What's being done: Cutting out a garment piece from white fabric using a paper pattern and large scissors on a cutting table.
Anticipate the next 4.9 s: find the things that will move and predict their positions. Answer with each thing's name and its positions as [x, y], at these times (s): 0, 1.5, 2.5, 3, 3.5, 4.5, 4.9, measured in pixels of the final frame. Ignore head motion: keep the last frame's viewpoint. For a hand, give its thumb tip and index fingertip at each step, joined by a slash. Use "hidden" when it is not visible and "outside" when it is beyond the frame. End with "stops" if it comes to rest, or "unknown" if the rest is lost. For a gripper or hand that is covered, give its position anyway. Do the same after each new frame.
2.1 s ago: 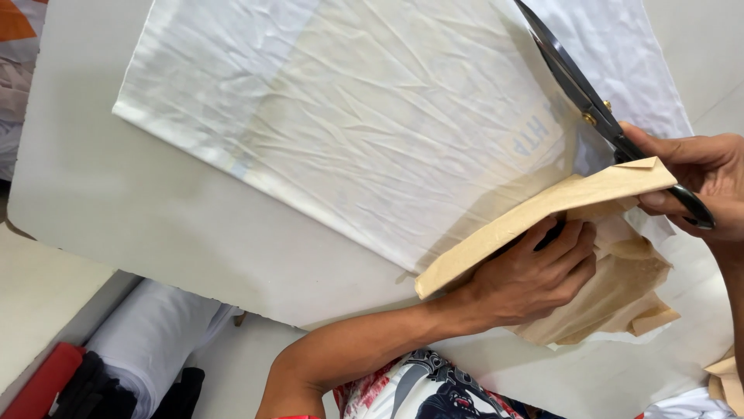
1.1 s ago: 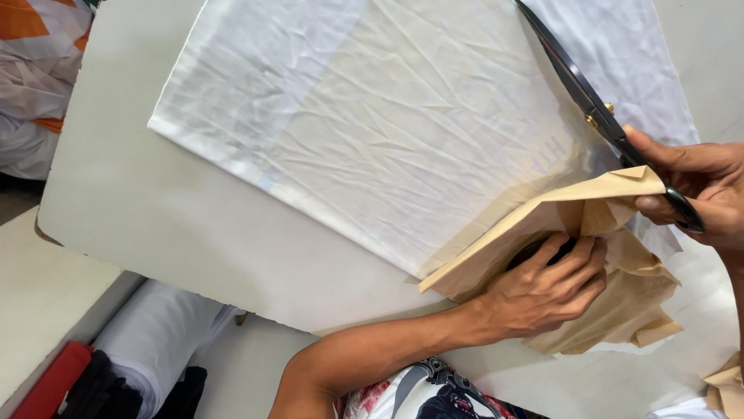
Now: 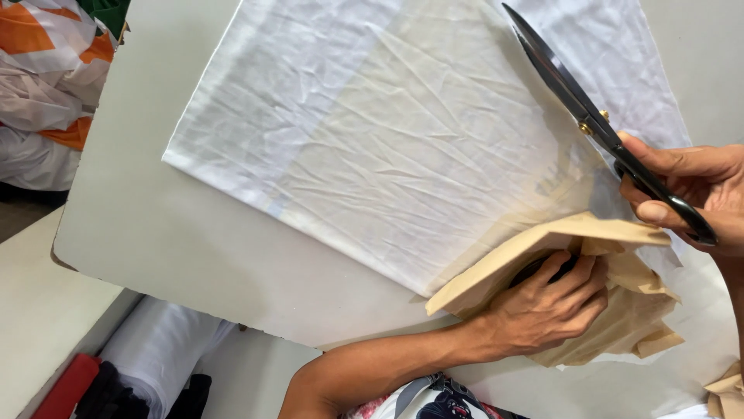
large black tailor scissors: [596, 125] [562, 78] [530, 30] [512, 6] [624, 48] [688, 416] [618, 407]
left hand: [591, 299]/[593, 286] [585, 299]/[589, 285] [581, 308]/[592, 291] [574, 308]/[590, 294] [583, 317]/[613, 296] outside outside
right hand: [639, 211]/[630, 134] [608, 170]/[594, 92] [580, 140]/[564, 49] [564, 117]/[548, 30] [596, 90]/[601, 32] outside/[696, 410] outside/[622, 418]

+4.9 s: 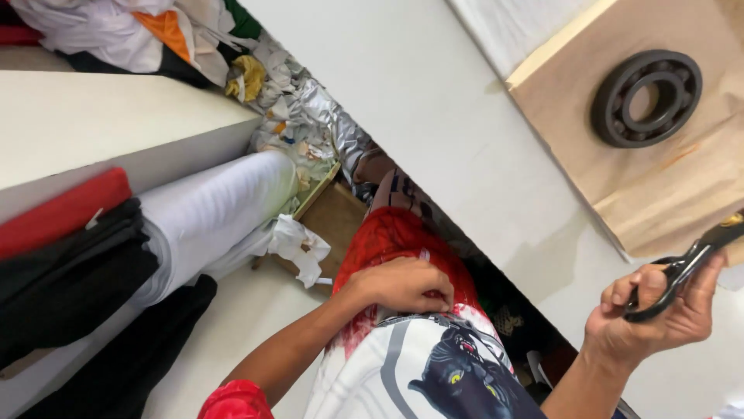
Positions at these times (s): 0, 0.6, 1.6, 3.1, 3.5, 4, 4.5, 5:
large black tailor scissors: [721, 235] [409, 161] outside [299, 26] [309, 15] [295, 21] [291, 15] outside
left hand: [445, 310]/[446, 310] [229, 21]/[248, 19] outside outside outside outside outside outside
right hand: [654, 270]/[725, 249] [405, 233]/[424, 177] [228, 28]/[288, 25] [225, 46]/[293, 49] [227, 37]/[297, 40] [215, 49]/[286, 48] [213, 39]/[283, 42] [211, 16]/[279, 16]

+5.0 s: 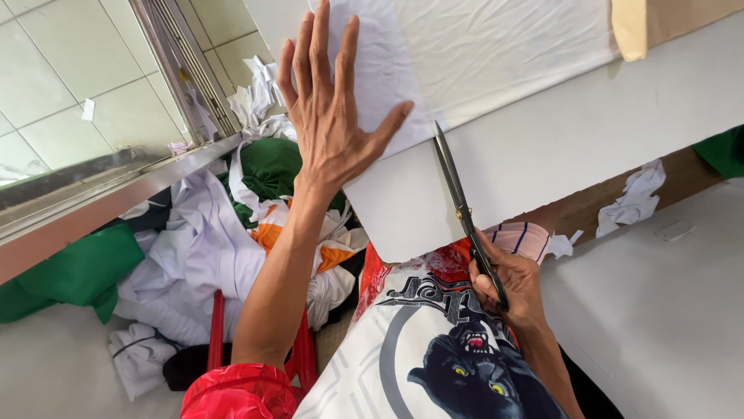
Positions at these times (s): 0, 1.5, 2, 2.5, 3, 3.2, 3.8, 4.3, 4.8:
large black tailor scissors: [464, 215] [480, 201] [479, 195] [482, 198] [480, 198] [479, 205] [468, 203] [465, 202] [462, 191]
left hand: [413, 102]/[356, 21] [374, 90]/[359, 71] [354, 72]/[344, 58] [331, 80]/[316, 64] [464, 102]/[448, 65] [429, 114]/[406, 80] [422, 134]/[352, 22] [422, 138]/[349, 24] [426, 142]/[349, 18]
right hand: [477, 280]/[478, 232] [493, 260]/[491, 223] [491, 256]/[491, 214] [491, 258]/[492, 214] [491, 260]/[495, 215] [491, 265]/[492, 221] [482, 264]/[480, 217] [475, 262]/[478, 216] [475, 253]/[473, 209]

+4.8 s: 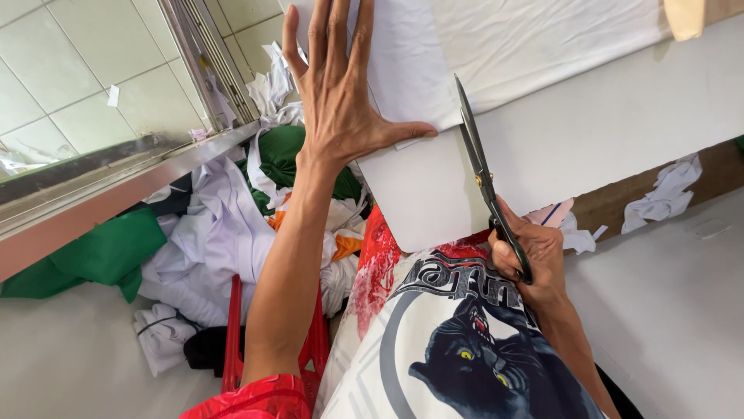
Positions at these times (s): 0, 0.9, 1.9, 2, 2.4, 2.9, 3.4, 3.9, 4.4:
large black tailor scissors: [484, 180] [475, 161] [473, 125] [470, 125] [470, 107] [464, 91] [456, 70] [451, 55] [442, 35]
right hand: [495, 245]/[494, 199] [486, 231]/[490, 182] [492, 191]/[486, 148] [484, 197]/[485, 148] [490, 178]/[483, 130] [484, 163]/[480, 116] [477, 140]/[469, 98] [476, 125]/[470, 115] [466, 107]/[462, 63]

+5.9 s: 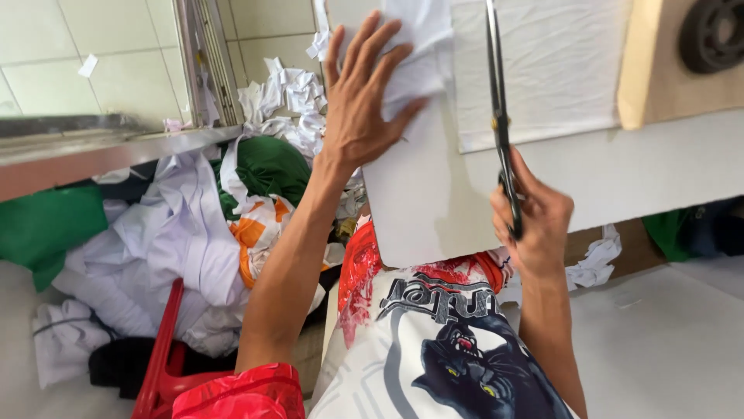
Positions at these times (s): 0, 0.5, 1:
large black tailor scissors: [500, 123] [646, 249] [622, 265]
right hand: [495, 193]/[516, 144] [605, 283]/[634, 269] [590, 296]/[613, 283]

